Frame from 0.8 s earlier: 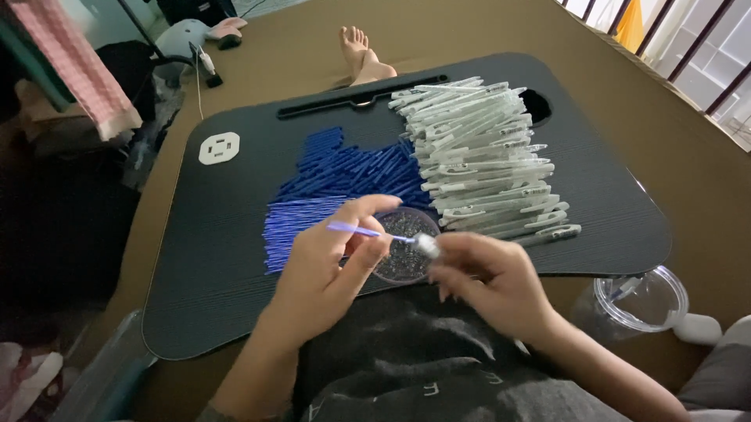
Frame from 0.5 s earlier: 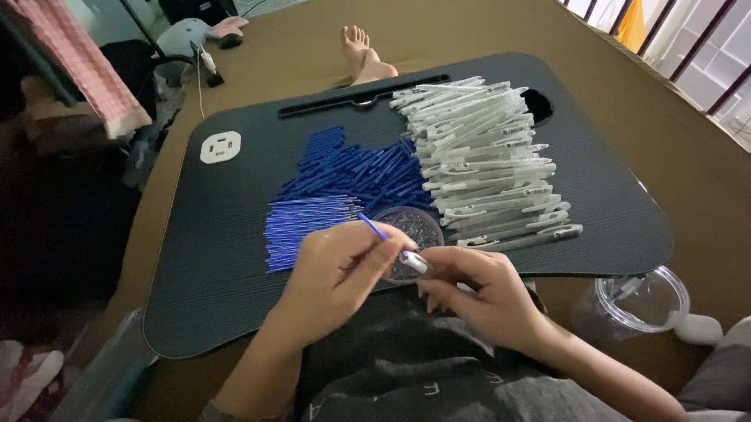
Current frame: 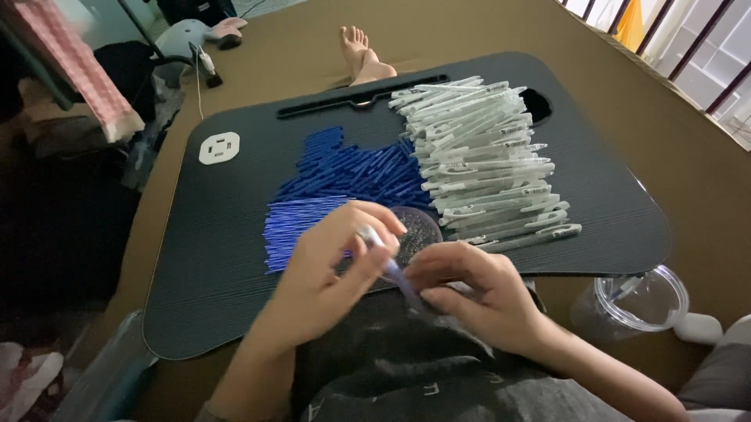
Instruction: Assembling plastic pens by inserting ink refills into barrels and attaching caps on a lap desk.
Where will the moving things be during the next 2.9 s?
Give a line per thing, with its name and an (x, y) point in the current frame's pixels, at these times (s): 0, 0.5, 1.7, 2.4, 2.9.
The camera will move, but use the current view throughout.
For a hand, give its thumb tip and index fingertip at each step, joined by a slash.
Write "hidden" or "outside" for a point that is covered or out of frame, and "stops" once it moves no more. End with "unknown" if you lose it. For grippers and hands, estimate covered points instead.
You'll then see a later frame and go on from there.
translucent white pen barrel: (390, 266) (283, 209) (327, 212) (335, 210) (355, 214)
dark blue plastic pen cap piece: hidden hidden (361, 166) (357, 186) (374, 207)
left hand: (390, 249)/(398, 252) (291, 199)/(313, 171) (345, 227)/(338, 207) (340, 220)/(348, 230) (363, 225)/(369, 205)
right hand: (424, 294)/(414, 263) (433, 216)/(406, 196) (374, 144)/(367, 142) (370, 168)/(353, 168) (370, 192)/(369, 198)

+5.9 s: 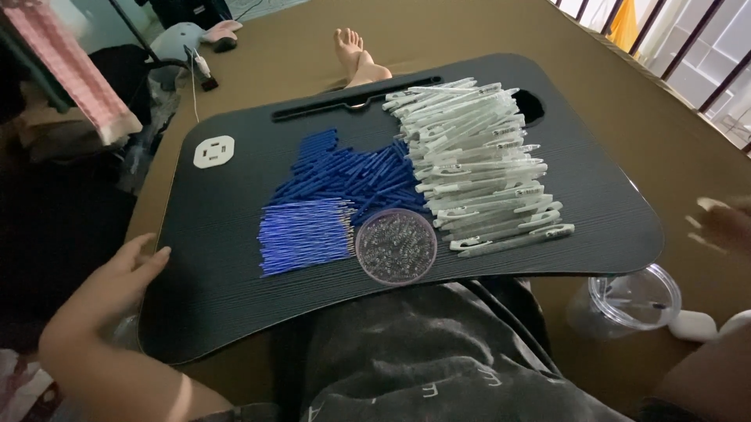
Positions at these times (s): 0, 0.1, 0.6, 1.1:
left hand: (172, 245)/(150, 237) (168, 250)/(149, 245) (168, 270)/(161, 270) (176, 268)/(177, 284)
right hand: (716, 241)/(683, 212) (635, 239)/(606, 212) (614, 152)/(633, 193) (618, 156)/(638, 191)

